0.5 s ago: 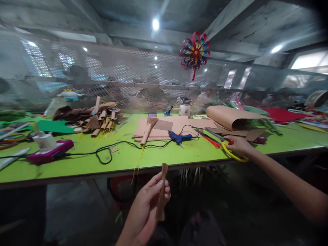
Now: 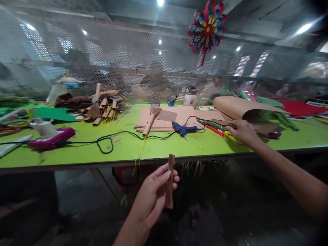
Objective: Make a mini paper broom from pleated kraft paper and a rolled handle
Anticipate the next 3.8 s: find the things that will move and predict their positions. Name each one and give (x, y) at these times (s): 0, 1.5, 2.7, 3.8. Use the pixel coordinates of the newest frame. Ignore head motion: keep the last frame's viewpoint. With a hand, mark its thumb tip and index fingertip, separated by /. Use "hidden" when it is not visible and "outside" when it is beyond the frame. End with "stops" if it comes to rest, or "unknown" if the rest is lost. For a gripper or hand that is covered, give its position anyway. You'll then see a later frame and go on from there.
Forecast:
pleated kraft paper strip: (170, 181) (195, 193) (192, 184) (189, 184)
left hand: (174, 173)/(175, 164) (194, 180)/(205, 187) (191, 185)/(191, 191) (183, 183)/(182, 186)
right hand: (224, 129)/(223, 128) (199, 169)/(196, 177) (195, 181)/(195, 191) (195, 188)/(190, 188)

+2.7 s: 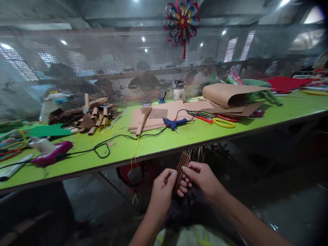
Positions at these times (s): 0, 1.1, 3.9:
pleated kraft paper strip: (181, 171) (180, 171) (151, 125)
left hand: (180, 171)/(183, 177) (174, 171)/(174, 174) (151, 129)/(150, 130)
right hand: (183, 167)/(185, 176) (184, 173)/(182, 174) (157, 113)/(158, 111)

